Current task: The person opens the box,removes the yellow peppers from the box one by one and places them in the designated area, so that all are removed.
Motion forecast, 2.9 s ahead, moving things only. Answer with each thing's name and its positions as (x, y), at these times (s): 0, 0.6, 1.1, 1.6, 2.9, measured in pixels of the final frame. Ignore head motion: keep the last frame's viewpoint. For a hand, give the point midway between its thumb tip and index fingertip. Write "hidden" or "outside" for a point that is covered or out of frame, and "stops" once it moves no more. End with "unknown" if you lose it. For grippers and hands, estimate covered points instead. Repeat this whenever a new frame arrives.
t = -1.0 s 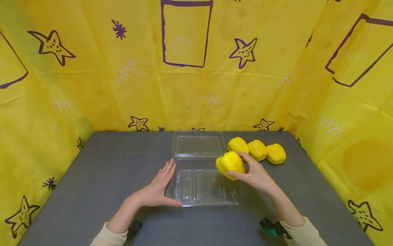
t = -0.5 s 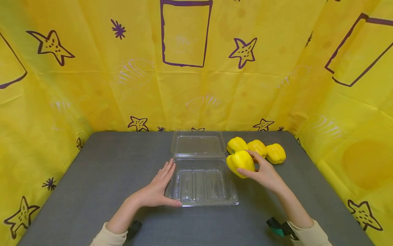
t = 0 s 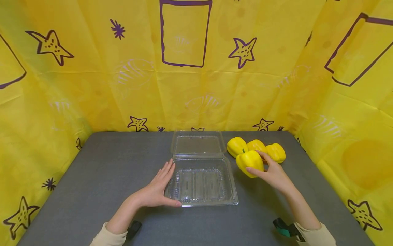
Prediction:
yellow bell pepper: (250, 163) (266, 162) (276, 160) (289, 160) (295, 161)
right hand: (251, 160) (269, 159) (279, 158) (293, 157) (298, 159)

